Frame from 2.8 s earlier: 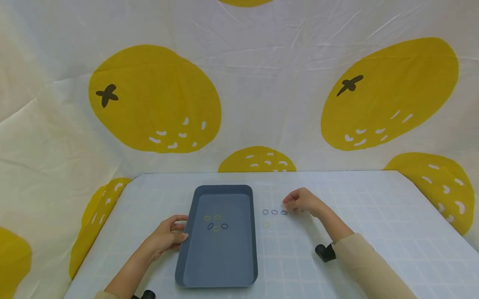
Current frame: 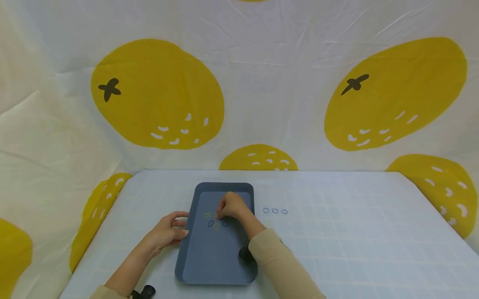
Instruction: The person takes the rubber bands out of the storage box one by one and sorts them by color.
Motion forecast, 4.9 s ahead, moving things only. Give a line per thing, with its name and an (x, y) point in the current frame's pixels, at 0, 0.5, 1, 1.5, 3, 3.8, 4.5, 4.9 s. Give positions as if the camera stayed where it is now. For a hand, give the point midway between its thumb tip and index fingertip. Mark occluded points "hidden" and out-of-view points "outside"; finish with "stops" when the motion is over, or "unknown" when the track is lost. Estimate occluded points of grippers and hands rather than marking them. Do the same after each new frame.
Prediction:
yellow rubber band: (217, 216) (217, 214) (218, 205) (218, 195) (238, 192) (259, 199) (272, 211) (274, 218)
right hand: (217, 217) (218, 217) (219, 206) (218, 197) (240, 193) (261, 199) (274, 210) (277, 218)

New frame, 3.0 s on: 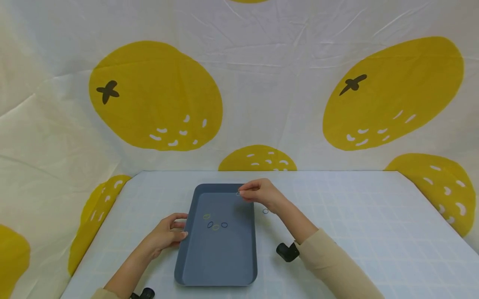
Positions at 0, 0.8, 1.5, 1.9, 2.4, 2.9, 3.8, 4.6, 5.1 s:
yellow rubber band: (237, 193) (259, 199) (272, 212) (274, 219) (275, 223) stops
right hand: (239, 194) (261, 200) (274, 211) (276, 218) (276, 224) (277, 224) (250, 202) (222, 202) (217, 210)

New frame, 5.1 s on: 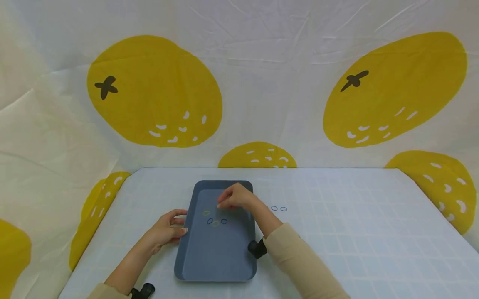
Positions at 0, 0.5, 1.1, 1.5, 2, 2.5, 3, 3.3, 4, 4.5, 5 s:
blue rubber band: (224, 221) (224, 221) (223, 221) (223, 214) (225, 207) (232, 200) (245, 197) (253, 196) (278, 198) (290, 202) (293, 208)
right hand: (217, 207) (223, 222) (225, 225) (223, 219) (225, 209) (232, 201) (246, 200) (254, 198) (280, 199) (292, 204) (295, 211)

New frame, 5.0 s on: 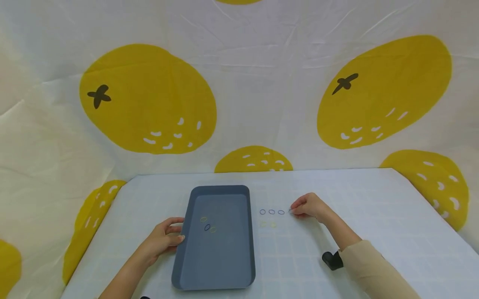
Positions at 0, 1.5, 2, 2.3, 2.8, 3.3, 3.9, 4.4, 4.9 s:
right hand: (292, 213) (291, 214) (289, 209) (279, 203) (263, 198) (246, 196) (222, 201) (206, 213) (202, 221)

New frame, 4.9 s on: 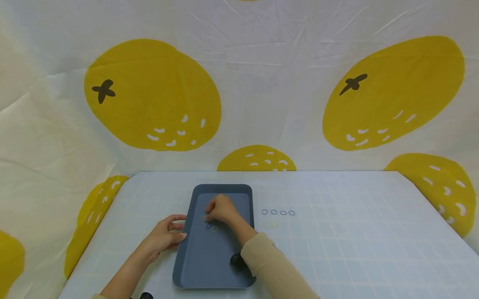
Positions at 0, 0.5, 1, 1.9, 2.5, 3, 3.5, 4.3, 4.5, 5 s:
yellow rubber band: (205, 218) (206, 218) (205, 215) (219, 203) (243, 200) (257, 200) (275, 201) (285, 221) (285, 224) (284, 226)
right hand: (204, 219) (204, 221) (205, 218) (220, 205) (245, 201) (258, 201) (276, 201) (286, 222) (286, 225) (285, 228)

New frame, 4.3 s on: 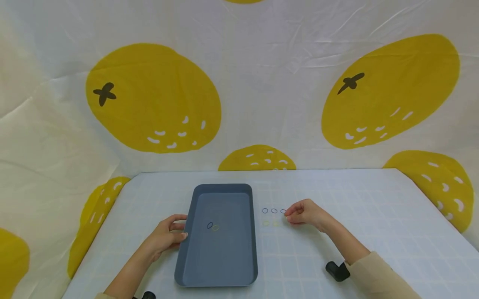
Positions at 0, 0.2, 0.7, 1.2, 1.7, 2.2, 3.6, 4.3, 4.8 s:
right hand: (286, 220) (286, 223) (285, 226) (288, 219) (269, 201) (236, 202) (215, 232) (216, 230) (214, 223)

